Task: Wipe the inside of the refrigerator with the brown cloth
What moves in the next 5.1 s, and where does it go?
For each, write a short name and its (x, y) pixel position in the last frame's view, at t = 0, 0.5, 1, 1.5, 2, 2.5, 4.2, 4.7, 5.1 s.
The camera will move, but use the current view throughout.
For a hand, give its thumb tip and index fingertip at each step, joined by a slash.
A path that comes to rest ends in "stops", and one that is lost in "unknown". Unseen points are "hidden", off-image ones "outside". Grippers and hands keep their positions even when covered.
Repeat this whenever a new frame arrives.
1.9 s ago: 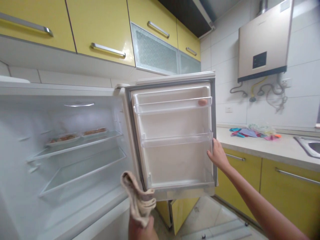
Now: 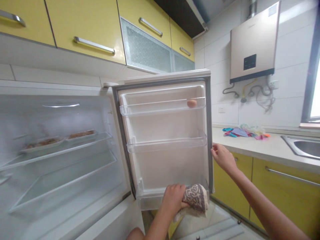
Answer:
brown patterned cloth: (194, 199) (175, 201) (168, 204) (159, 203) (156, 199) (191, 197) hidden hidden hidden
left hand: (189, 211)/(185, 193) (173, 209)/(169, 193) (157, 211)/(155, 194) (144, 206)/(143, 189) (138, 195)/(139, 190) (142, 194)/(144, 195) (143, 196)/(144, 201) (143, 193)/(145, 192) unknown
right hand: (213, 149)/(213, 149) (181, 195)/(172, 186) (166, 208)/(163, 196) (151, 205)/(150, 198) (145, 215)/(140, 201) (187, 201)/(182, 186) unknown

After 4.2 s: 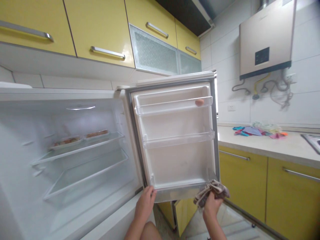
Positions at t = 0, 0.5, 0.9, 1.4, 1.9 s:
brown patterned cloth: hidden hidden hidden (193, 198) (217, 185)
left hand: (155, 190)/(156, 196) (154, 188)/(156, 187) unknown

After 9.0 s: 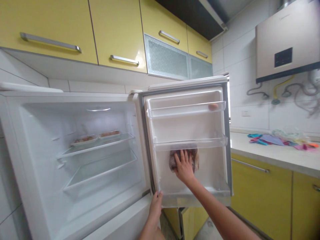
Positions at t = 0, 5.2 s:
brown patterned cloth: (183, 159) (203, 159)
right hand: (175, 168)/(175, 153) (189, 159)/(194, 150)

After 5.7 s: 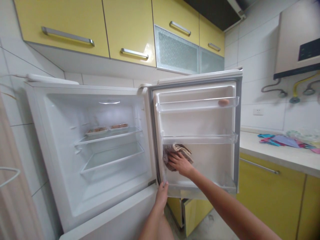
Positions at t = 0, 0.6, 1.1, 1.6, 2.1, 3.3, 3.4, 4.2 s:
brown patterned cloth: (178, 156) (199, 166) (195, 161) (177, 177) (182, 180) (164, 160) (162, 158) (224, 151)
right hand: (175, 168)/(168, 165) (200, 176)/(199, 180) (197, 159)/(197, 154) (173, 168)/(170, 162) (180, 166)/(176, 168) (208, 149)/(203, 139) (223, 138)/(219, 129) (238, 134)/(224, 132)

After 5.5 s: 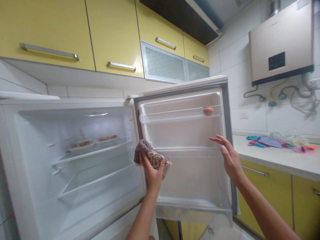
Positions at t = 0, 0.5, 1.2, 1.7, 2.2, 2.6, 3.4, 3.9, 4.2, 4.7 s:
brown patterned cloth: (151, 158) (148, 156) (182, 150) (180, 151) (164, 150) (200, 147) (173, 149) (155, 154) (158, 156) (211, 158)
left hand: (162, 159)/(144, 151) (149, 150)/(144, 148) (197, 165)/(197, 147) (190, 161)/(192, 144) (167, 159)/(173, 149) (202, 158)/(211, 150) (174, 157)/(182, 148) (155, 158)/(146, 148) (156, 154)/(149, 153) (205, 155)/(201, 152)
right hand: (221, 147)/(216, 137) (221, 147)/(217, 137) (222, 147)/(219, 136) (218, 146)/(213, 138) (226, 145)/(218, 140) (231, 143)/(222, 136) (226, 142)/(220, 137) (224, 144)/(218, 139) (222, 146)/(217, 139) (224, 147)/(218, 140)

